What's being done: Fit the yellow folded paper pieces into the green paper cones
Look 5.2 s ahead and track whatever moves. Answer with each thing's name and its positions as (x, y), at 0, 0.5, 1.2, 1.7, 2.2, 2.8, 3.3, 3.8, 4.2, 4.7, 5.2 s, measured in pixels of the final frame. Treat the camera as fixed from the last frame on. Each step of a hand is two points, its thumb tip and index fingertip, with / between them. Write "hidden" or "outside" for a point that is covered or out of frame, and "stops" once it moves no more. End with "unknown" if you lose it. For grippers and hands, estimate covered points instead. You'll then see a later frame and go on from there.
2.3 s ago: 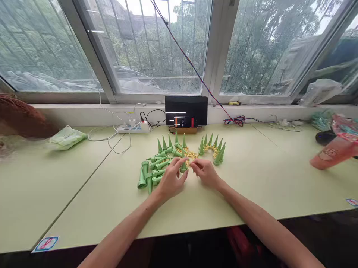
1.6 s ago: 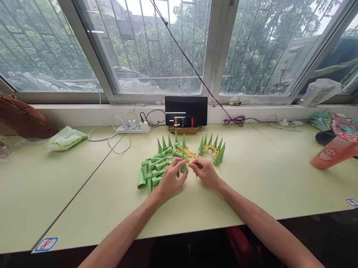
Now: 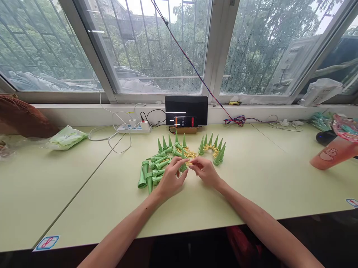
green cone: (183, 164) (185, 164) (183, 163) (183, 164) (185, 164) (183, 162) (184, 163) (184, 163) (185, 163) (184, 162) (188, 170)
left hand: (187, 170)/(191, 161) (187, 171)/(192, 162) (187, 169)/(189, 156) (187, 170)/(191, 161) (187, 171)/(191, 163) (187, 168)/(182, 151) (187, 170)/(184, 155) (187, 170)/(185, 155) (187, 170)/(187, 155) (187, 169)/(185, 155) (192, 175)/(194, 166)
right hand: (189, 165)/(190, 166) (190, 165)/(193, 170) (190, 165)/(190, 165) (190, 166)/(192, 166) (191, 165)/(193, 169) (190, 165)/(190, 164) (190, 165)/(192, 167) (190, 166)/(193, 169) (191, 166)/(194, 169) (198, 156)/(197, 161) (191, 162)/(193, 166)

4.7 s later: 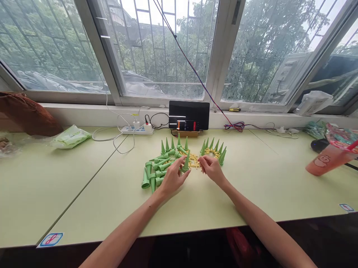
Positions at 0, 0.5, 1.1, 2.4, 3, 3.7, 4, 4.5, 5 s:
green cone: (186, 164) (190, 172) (205, 153) stops
left hand: (189, 171)/(187, 157) (194, 177)/(195, 169) (192, 172)/(193, 173) (193, 173)/(192, 178) stops
right hand: (199, 158)/(198, 164) (193, 164)/(195, 168) (206, 145)/(208, 150) (207, 151)/(207, 154) (205, 152)/(205, 154) (202, 143)/(206, 144) stops

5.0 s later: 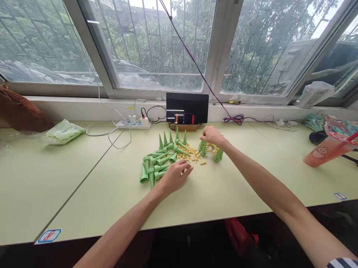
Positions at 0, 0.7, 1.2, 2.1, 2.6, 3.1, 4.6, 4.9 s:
right hand: (201, 139)/(205, 141) (205, 155)/(207, 159) (202, 158)/(205, 157) (202, 159)/(204, 157) (202, 158)/(204, 156) (201, 159)/(203, 157) (195, 158)/(194, 159) (182, 152)/(183, 153)

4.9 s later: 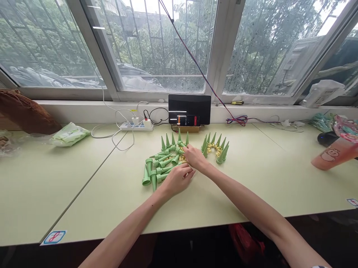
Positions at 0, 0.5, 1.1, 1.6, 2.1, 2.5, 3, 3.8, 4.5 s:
green cone: (181, 152) (182, 147) (183, 158) (184, 161) (181, 161) (181, 162) (182, 163) (187, 163) (184, 164)
left hand: (193, 171)/(191, 179) (193, 169)/(189, 179) (187, 160)/(184, 157) (187, 160)/(184, 155) (182, 155)/(179, 152) (181, 155)/(180, 152) (183, 155)/(181, 153) (190, 164)/(187, 155) (188, 162)/(184, 154)
right hand: (184, 154)/(185, 155) (189, 151)/(188, 153) (186, 168)/(184, 161) (187, 168)/(183, 161) (195, 160)/(192, 156) (191, 165)/(187, 160) (193, 164)/(187, 160) (193, 164)/(188, 162) (197, 169)/(186, 167)

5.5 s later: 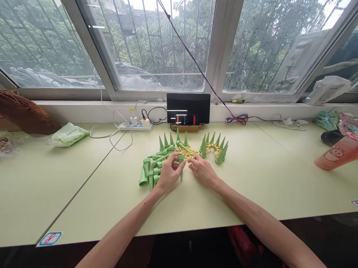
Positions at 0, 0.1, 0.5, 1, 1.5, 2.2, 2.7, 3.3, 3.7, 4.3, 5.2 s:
small yellow piece: (190, 165) (191, 165) (191, 165) (189, 157) (190, 158) (190, 158) (189, 159) (188, 160) stops
right hand: (191, 166)/(189, 165) (191, 166)/(190, 166) (191, 166)/(189, 167) (192, 158)/(189, 158) (191, 159)/(195, 161) (191, 160)/(192, 160) (190, 160)/(191, 161) (190, 162)/(190, 163) (189, 162)/(191, 165) (188, 162)/(188, 157) (188, 164)/(188, 169)

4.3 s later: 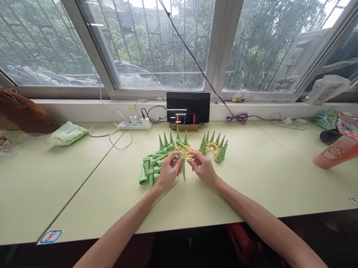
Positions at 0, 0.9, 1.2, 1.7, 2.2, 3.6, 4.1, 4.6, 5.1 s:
green cone: (183, 165) (182, 165) (181, 165) (182, 166) (184, 158) (183, 160) (186, 158) (187, 155) (182, 157)
left hand: (185, 158)/(183, 155) (185, 159)/(185, 156) (186, 160)/(186, 157) (187, 161)/(187, 157) (180, 155)/(179, 151) (184, 158)/(181, 166) (186, 161)/(186, 160) (184, 158)/(185, 156) (181, 155)/(180, 171)
right hand: (188, 161)/(188, 155) (188, 163)/(188, 167) (188, 164)/(190, 170) (187, 163)/(189, 170) (190, 157)/(191, 165) (189, 162)/(186, 164) (190, 162)/(191, 167) (190, 159)/(190, 165) (190, 160)/(186, 162)

